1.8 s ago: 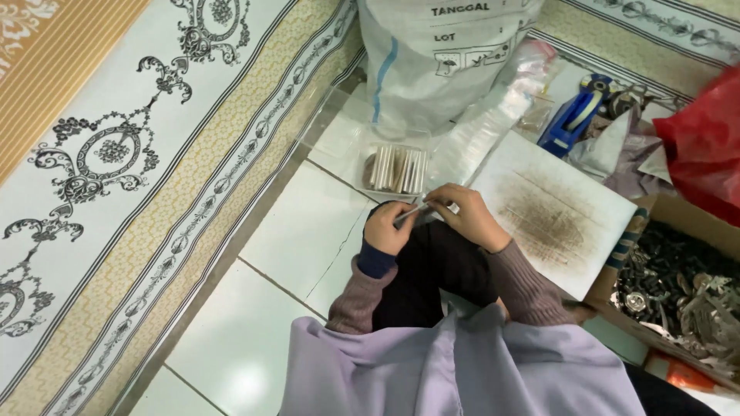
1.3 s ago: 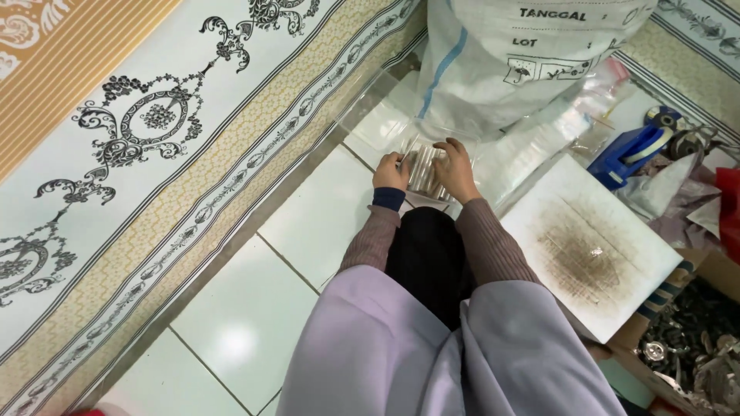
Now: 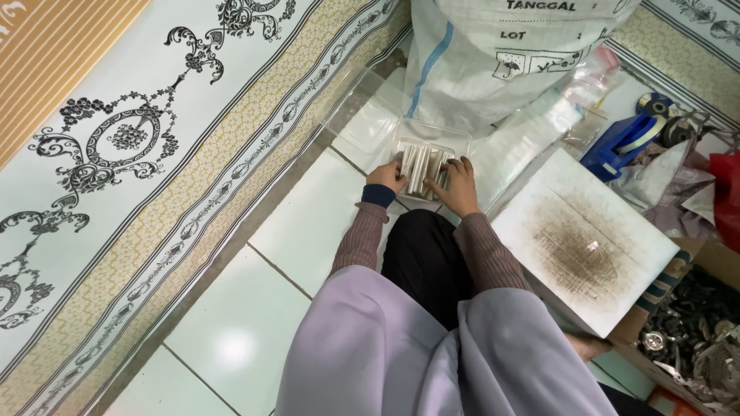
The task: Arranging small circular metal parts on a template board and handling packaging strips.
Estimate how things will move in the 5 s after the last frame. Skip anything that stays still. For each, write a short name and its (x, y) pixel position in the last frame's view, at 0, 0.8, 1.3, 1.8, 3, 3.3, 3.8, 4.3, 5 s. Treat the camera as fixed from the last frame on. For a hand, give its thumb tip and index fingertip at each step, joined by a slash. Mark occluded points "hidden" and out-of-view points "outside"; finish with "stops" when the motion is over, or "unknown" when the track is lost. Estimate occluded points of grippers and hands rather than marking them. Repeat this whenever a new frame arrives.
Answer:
round silver metal disc: hidden hidden hidden hidden hidden hidden (639, 309) (567, 250) (560, 255)
left hand: (405, 177)/(398, 171) (411, 178)/(404, 172) (419, 172)/(406, 166) (434, 171)/(425, 153) (627, 315)/(627, 312) (618, 308)/(612, 312) (653, 322)/(665, 312) (599, 270)/(599, 254) (607, 278)/(617, 262)
right hand: (426, 180)/(441, 169) (432, 177)/(441, 156) (438, 177)/(441, 155) (477, 187)/(489, 164) (657, 347)/(662, 341) (633, 335)/(648, 330) (674, 330)/(669, 324) (685, 316)/(692, 310) (600, 300)/(612, 280)

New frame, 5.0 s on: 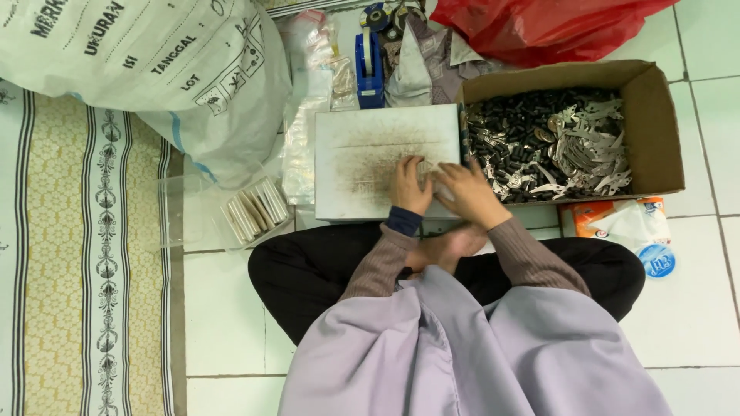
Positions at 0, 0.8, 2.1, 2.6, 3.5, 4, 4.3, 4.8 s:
round silver metal disc: hidden hidden (472, 163) (440, 158) (374, 169) (384, 175) stops
round silver metal disc: hidden hidden (509, 153) (486, 157) (428, 175) (422, 180) stops
left hand: (429, 174)/(423, 157) (511, 171)/(510, 155) (495, 162)/(488, 155) (431, 173)/(428, 169) (376, 178)/(372, 175) (393, 186)/(389, 177) (445, 169)/(446, 160) (515, 159)/(514, 147)
right hand: (439, 193)/(434, 171) (543, 135)/(546, 127) (518, 147)/(515, 138) (497, 160)/(494, 151) (432, 178)/(426, 179) (433, 194)/(426, 186) (501, 159)/(503, 137) (569, 130)/(575, 124)

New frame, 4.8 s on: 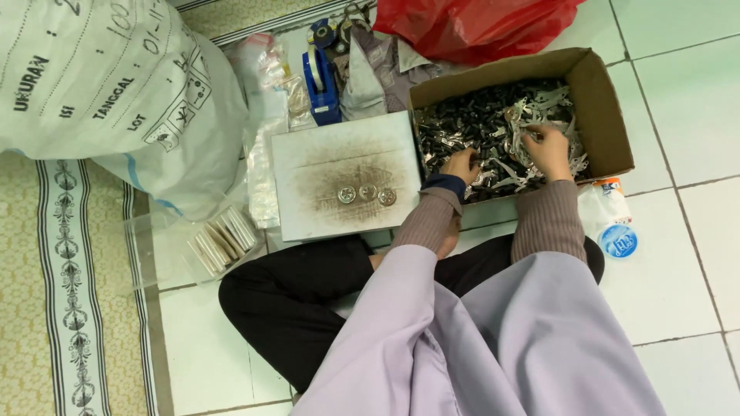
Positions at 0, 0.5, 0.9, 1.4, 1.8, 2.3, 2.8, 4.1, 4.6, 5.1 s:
round coppery metal disc: hidden hidden hidden (459, 155) (395, 200) (379, 221) (381, 235) hidden hidden hidden
round silver metal disc: hidden hidden hidden (471, 158) (401, 199) (385, 222) (386, 230) (391, 207) (363, 221) (357, 218)
left hand: (477, 166)/(476, 153) (488, 168)/(488, 158) (481, 155)/(476, 139) (465, 160)/(459, 146) (398, 205)/(396, 203) (381, 227)/(378, 230) (386, 236)/(386, 236) (366, 214)/(361, 194) (343, 216)/(336, 194) (344, 215)/(339, 195)
right hand: (523, 134)/(528, 126) (503, 131)/(510, 112) (516, 131)/(517, 122) (485, 162)/(474, 154) (408, 206)/(404, 185) (384, 229)/(379, 215) (393, 232)/(388, 221) (397, 210)/(396, 196) (372, 226)/(364, 214) (375, 230)/(362, 215)

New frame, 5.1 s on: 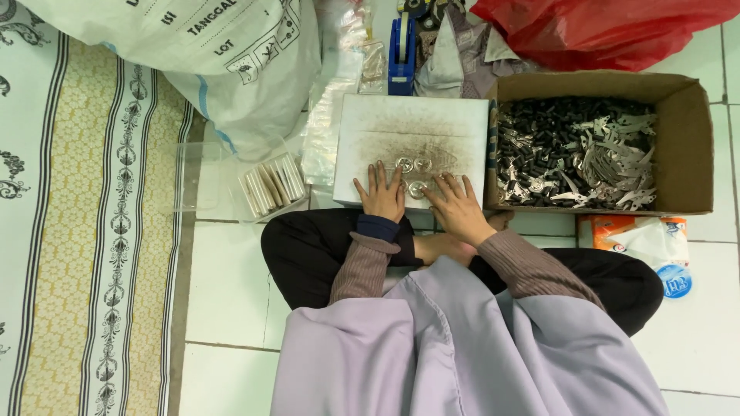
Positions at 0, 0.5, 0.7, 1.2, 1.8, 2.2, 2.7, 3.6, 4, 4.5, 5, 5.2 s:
round silver metal disc: (423, 164) (424, 161) (425, 149) stops
round silver metal disc: (404, 165) (405, 160) (409, 146) (408, 144) (403, 149) stops
round silver metal disc: (445, 178) (444, 169) (446, 156) stops
round silver metal disc: (417, 190) (425, 186) (430, 171) stops
left hand: (401, 186)/(401, 165) (427, 187)/(429, 166) (434, 172)/(433, 150) (437, 167)/(430, 144) (415, 171)/(416, 153) (434, 167)/(437, 147) (546, 177)/(550, 164) (545, 181)/(547, 173) (548, 176)/(549, 169) (555, 160)/(551, 146) (501, 179)/(498, 171) (497, 184)/(495, 173)
right hand: (431, 205)/(424, 188) (431, 203)/(436, 176) (443, 188)/(450, 160) (435, 192)/(447, 159) (425, 201)/(431, 170) (452, 185)/(452, 156) (611, 177)/(622, 166) (578, 164)/(594, 148) (575, 168)/(588, 163) (598, 148)/(592, 145) (522, 177)/(520, 166) (516, 177)/(512, 172)

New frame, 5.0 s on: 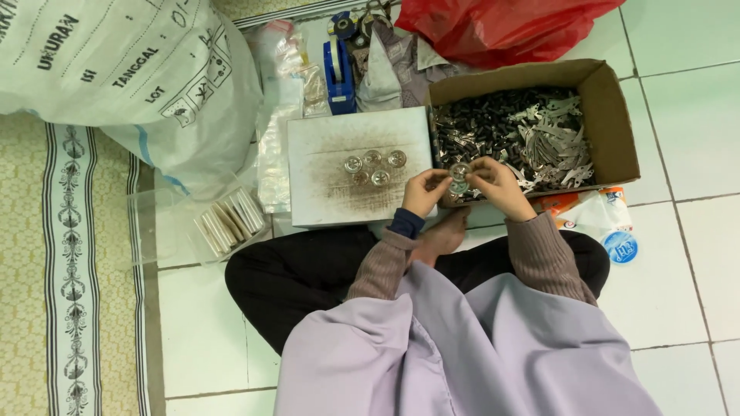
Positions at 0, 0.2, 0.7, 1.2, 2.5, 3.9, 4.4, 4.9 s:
round silver metal disc: (460, 171) (455, 176) (427, 181) (407, 187) (404, 185) (404, 185) (406, 182) (398, 178)
round silver metal disc: (457, 186) (449, 189) (387, 199) (361, 212) (354, 203) (360, 205) hidden hidden
round silver metal disc: hidden hidden hidden hidden (398, 195) (376, 206) (383, 209) (383, 209)
left hand: (452, 181)/(448, 173) (447, 187)/(443, 177) (384, 203)/(378, 197) (358, 217)/(353, 212) (351, 214)/(354, 207) (359, 203)/(351, 188) (391, 199)/(384, 179) (371, 181)/(363, 160)
right hand: (468, 178)/(466, 167) (463, 179)/(458, 174) (433, 181)/(435, 176) (412, 182)/(413, 170) (400, 198)/(399, 200) (383, 226)/(379, 212) (396, 204)/(402, 185) (395, 192)/(400, 164)

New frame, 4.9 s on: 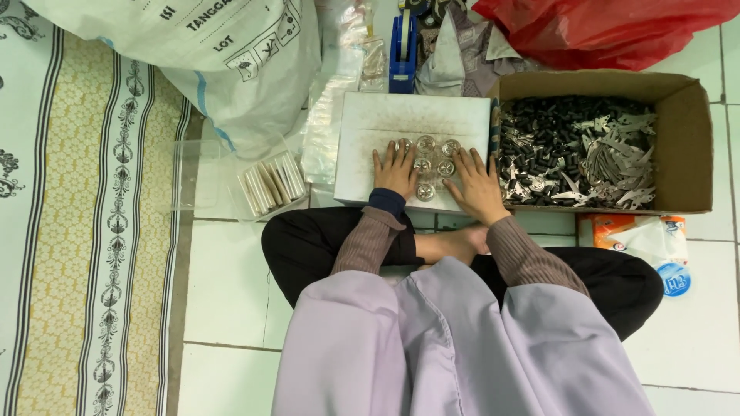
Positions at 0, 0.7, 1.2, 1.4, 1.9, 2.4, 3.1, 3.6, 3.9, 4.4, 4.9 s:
round silver metal disc: hidden hidden hidden hidden hidden hidden (478, 185) (434, 200) (434, 198) (430, 194) (430, 194)
round coppery metal disc: hidden hidden hidden hidden (588, 167) (571, 166) (555, 163) (555, 163) (555, 163) (551, 155) hidden
left hand: (418, 167)/(414, 145) (556, 183)/(560, 161) (546, 192)/(543, 183) (549, 190)/(547, 184) (552, 190)/(549, 184) (558, 173)/(548, 162) (477, 188)/(471, 180) (430, 208)/(423, 195) (445, 205)/(442, 187) (523, 170)/(526, 149) (525, 174)/(529, 155)
right hand: (444, 179)/(454, 153) (637, 171)/(654, 162) (577, 185)/(576, 179) (578, 180)/(588, 170) (593, 179)/(601, 168) (583, 167)/(581, 168) (493, 188)/(490, 178) (452, 196)/(454, 186) (496, 179)/(501, 167) (540, 164)/(553, 150) (549, 165)/(549, 161)

